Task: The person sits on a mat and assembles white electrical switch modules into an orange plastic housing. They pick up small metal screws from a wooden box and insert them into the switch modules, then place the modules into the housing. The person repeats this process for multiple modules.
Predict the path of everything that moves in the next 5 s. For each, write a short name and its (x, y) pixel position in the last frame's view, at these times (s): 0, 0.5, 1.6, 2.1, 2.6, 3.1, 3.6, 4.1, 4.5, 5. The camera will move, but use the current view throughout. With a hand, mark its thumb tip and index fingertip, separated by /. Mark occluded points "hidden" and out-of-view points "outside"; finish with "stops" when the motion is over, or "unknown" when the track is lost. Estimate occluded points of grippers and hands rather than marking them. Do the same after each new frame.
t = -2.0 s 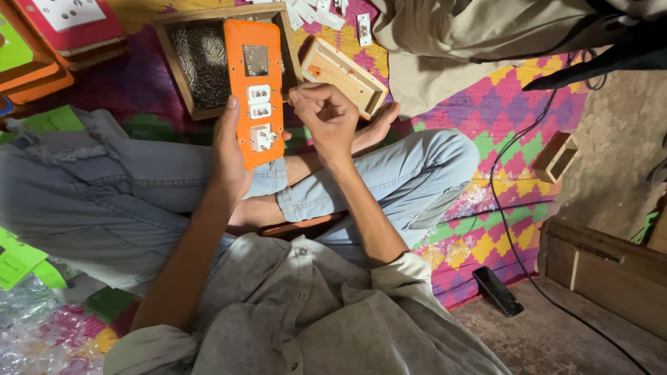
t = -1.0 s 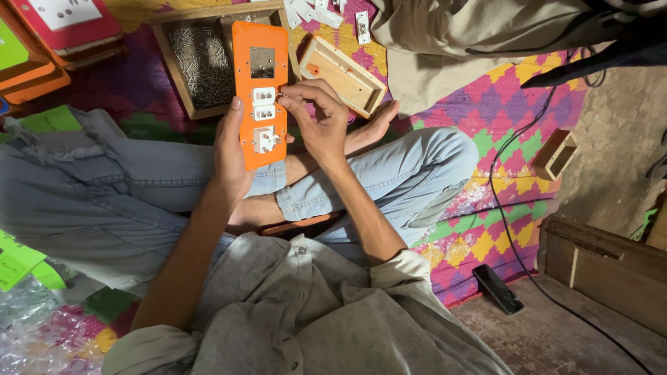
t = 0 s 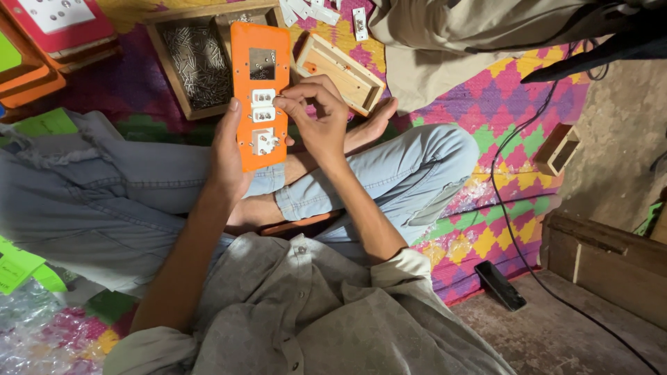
orange switch housing with white modules: (262, 96) (259, 95) (253, 95) (261, 96) (259, 96) (236, 90) (234, 90) (237, 90) (238, 91) (249, 95)
left hand: (231, 101)/(271, 99) (230, 101)/(268, 99) (222, 99)/(262, 91) (229, 100)/(270, 95) (225, 100)/(273, 97) (200, 95)/(246, 79) (197, 94)/(245, 78) (196, 96)/(242, 80) (197, 96)/(247, 82) (210, 100)/(258, 92)
right hand: (278, 100)/(287, 95) (281, 100)/(286, 88) (274, 101)/(277, 88) (276, 98)/(284, 93) (275, 109)/(289, 87) (267, 125)/(271, 93) (265, 120)/(269, 105) (267, 121)/(268, 96) (264, 125)/(273, 92) (263, 126)/(275, 89)

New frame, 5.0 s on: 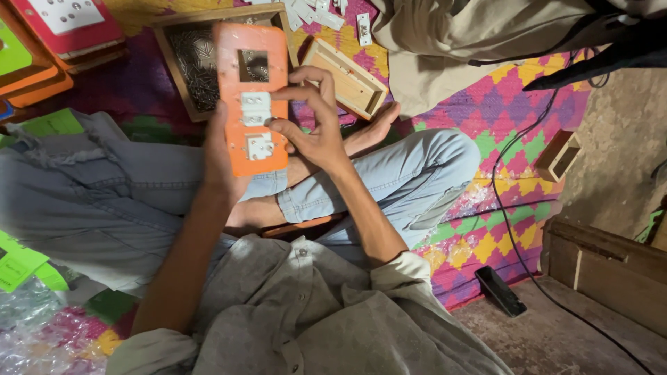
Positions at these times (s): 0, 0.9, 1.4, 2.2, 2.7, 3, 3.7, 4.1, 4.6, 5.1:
orange switch housing with white modules: (254, 98) (260, 98) (277, 100) (272, 102) (269, 103) (292, 115) (270, 104) (264, 104) (291, 121) (281, 104)
left hand: (216, 103)/(263, 95) (227, 105)/(269, 98) (269, 127)/(265, 94) (259, 116)/(271, 98) (252, 110)/(271, 97) (289, 137)/(275, 101) (247, 109)/(270, 99) (245, 107)/(268, 99) (293, 148)/(281, 104) (291, 128)/(265, 90)
right hand: (267, 129)/(280, 92) (274, 120)/(283, 98) (287, 108)/(289, 101) (287, 106)/(290, 95) (284, 107)/(290, 99) (299, 103)/(287, 103) (283, 104)/(286, 94) (282, 106)/(286, 97) (298, 103)/(287, 104) (335, 80)/(304, 83)

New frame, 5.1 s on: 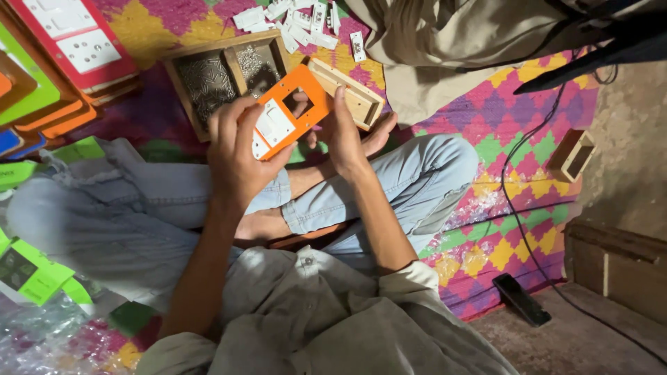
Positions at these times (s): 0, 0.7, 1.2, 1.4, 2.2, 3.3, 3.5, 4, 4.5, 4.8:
orange switch housing with white modules: (279, 120) (288, 139) (194, 112) (138, 110) (168, 113) (190, 113) (197, 114) (221, 119) (227, 121) (233, 121)
small metal screw: hidden hidden hidden hidden hidden hidden (248, 87) (246, 115) (252, 119) (258, 120)
left hand: (290, 142)/(263, 107) (287, 138)/(288, 128) (194, 111)/(186, 101) (149, 110)/(129, 101) (189, 113)/(161, 106) (210, 113)/(186, 103) (217, 115)/(191, 104) (243, 125)/(221, 112) (246, 127)/(227, 110) (250, 127)/(232, 110)
right hand: (330, 95)/(302, 99) (307, 106)/(302, 98) (304, 102)/(296, 103) (278, 110)/(272, 100) (232, 107)/(225, 98) (235, 105)/(230, 96) (255, 90)/(252, 84) (252, 117)/(255, 111) (257, 124)/(258, 118) (261, 123)/(263, 117)

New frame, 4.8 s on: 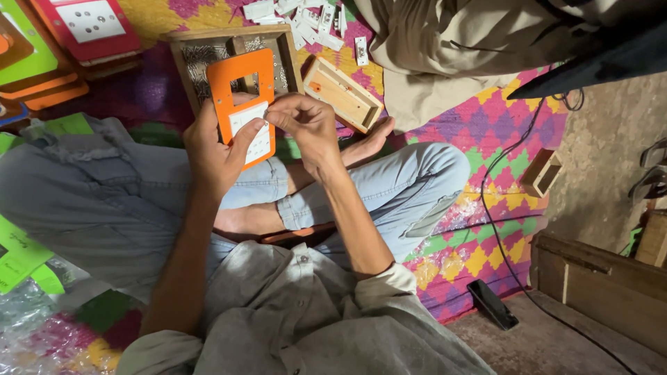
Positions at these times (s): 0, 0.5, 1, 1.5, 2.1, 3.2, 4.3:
orange switch housing with white modules: (244, 110) (250, 109) (252, 109) (238, 106) (241, 109) (249, 104) (325, 160)
left hand: (261, 118)/(244, 99) (263, 119)/(246, 100) (265, 118)/(249, 101) (253, 112)/(238, 96) (255, 112)/(239, 96) (262, 118)/(242, 87) (327, 191)/(320, 145)
right hand: (268, 116)/(270, 109) (269, 116)/(272, 111) (272, 117)/(275, 112) (268, 114)/(263, 98) (269, 113)/(266, 96) (295, 121)/(282, 122) (353, 125)/(354, 151)

